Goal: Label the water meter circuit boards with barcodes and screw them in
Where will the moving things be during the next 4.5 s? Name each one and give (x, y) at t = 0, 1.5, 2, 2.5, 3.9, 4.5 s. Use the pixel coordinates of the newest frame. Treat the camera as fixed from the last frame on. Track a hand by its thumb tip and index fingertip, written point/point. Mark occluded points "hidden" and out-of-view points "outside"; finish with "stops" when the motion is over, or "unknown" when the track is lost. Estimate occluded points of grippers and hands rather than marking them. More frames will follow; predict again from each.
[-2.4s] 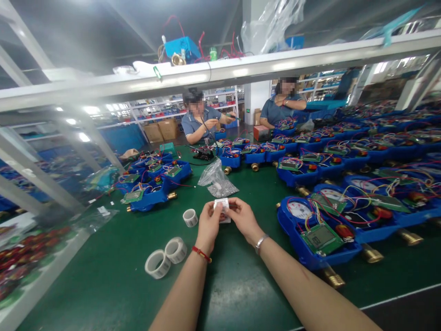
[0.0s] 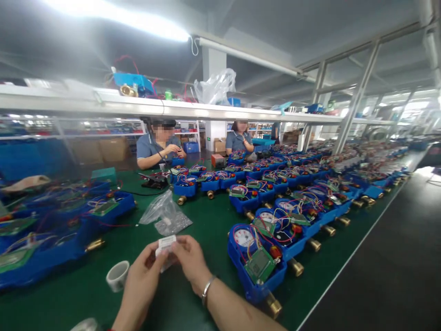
right hand: (168, 248)/(171, 242) (164, 252)/(169, 240) (164, 249)/(167, 241) (176, 243)/(170, 241) (166, 252)/(171, 245) (168, 249)/(170, 246)

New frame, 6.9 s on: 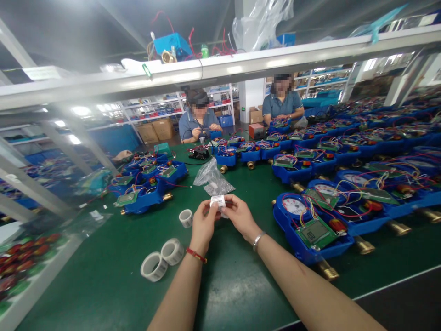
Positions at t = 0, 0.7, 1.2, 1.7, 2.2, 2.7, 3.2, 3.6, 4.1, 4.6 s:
white barcode label strip: (218, 202) (219, 201) (220, 200) (220, 201) (220, 201) (221, 202) (221, 203) (219, 212) (218, 222) (220, 221)
left hand: (218, 203)/(216, 200) (219, 203)/(215, 197) (219, 204)/(214, 196) (218, 204)/(215, 199) (218, 203)/(216, 199) (220, 205)/(215, 199) (220, 205)/(215, 198) (219, 210)/(217, 205) (218, 218)/(218, 214) (219, 215)/(221, 215)
right hand: (220, 208)/(220, 200) (220, 207)/(220, 199) (222, 205)/(221, 195) (221, 205)/(221, 197) (219, 206)/(218, 199) (220, 205)/(219, 198) (220, 205)/(220, 200) (225, 206)/(225, 193) (217, 214)/(217, 217) (219, 211)/(219, 217)

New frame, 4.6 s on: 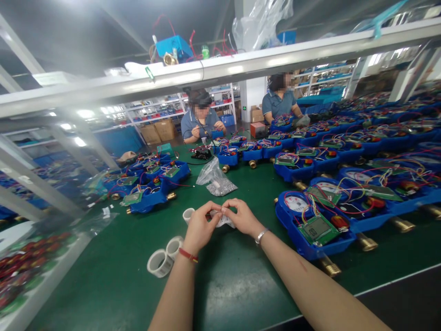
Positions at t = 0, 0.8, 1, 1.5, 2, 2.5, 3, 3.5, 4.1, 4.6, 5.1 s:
white barcode label strip: (223, 219) (222, 215) (222, 216) (225, 215) (225, 214) (227, 213) (230, 215) (228, 213) (229, 210) (226, 211) (224, 212)
small rolled piece of barcode labels: hidden hidden hidden hidden hidden hidden (218, 211) (211, 208) (160, 204) (174, 227) (174, 227)
left hand: (222, 213)/(224, 213) (219, 209)/(222, 210) (219, 209)/(222, 211) (218, 208)/(219, 202) (220, 206)/(217, 199) (220, 205)/(220, 205) (219, 203)/(219, 203) (213, 200)/(209, 198) (163, 198)/(160, 202) (176, 209)/(172, 206) (220, 209)/(217, 205)
right hand: (222, 209)/(222, 215) (223, 207)/(223, 212) (223, 207)/(222, 212) (222, 208)/(222, 211) (223, 206)/(223, 209) (222, 204)/(223, 208) (222, 202)/(224, 206) (219, 205)/(224, 206) (223, 205)/(226, 204) (221, 208)/(222, 209) (218, 212)/(219, 210)

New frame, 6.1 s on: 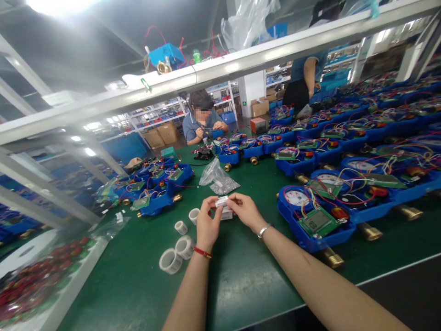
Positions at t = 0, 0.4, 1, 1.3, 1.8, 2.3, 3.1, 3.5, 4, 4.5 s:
white barcode label strip: (223, 205) (222, 207) (220, 205) (221, 206) (223, 206) (222, 201) (216, 202) stops
left hand: (223, 206)/(217, 198) (218, 202)/(219, 204) (215, 201)/(215, 204) (215, 203)/(216, 206) (219, 203)/(220, 206) (211, 204)/(212, 202) (215, 202)/(215, 200) (211, 201)/(211, 200) (213, 201)/(212, 199) (215, 202)/(214, 199)
right hand: (226, 202)/(225, 205) (224, 204)/(224, 207) (224, 203)/(226, 207) (231, 209)/(233, 209) (229, 207)/(227, 207) (230, 196)/(228, 199) (223, 202)/(226, 206) (228, 196)/(228, 201) (231, 193)/(235, 205) (232, 192)/(237, 205)

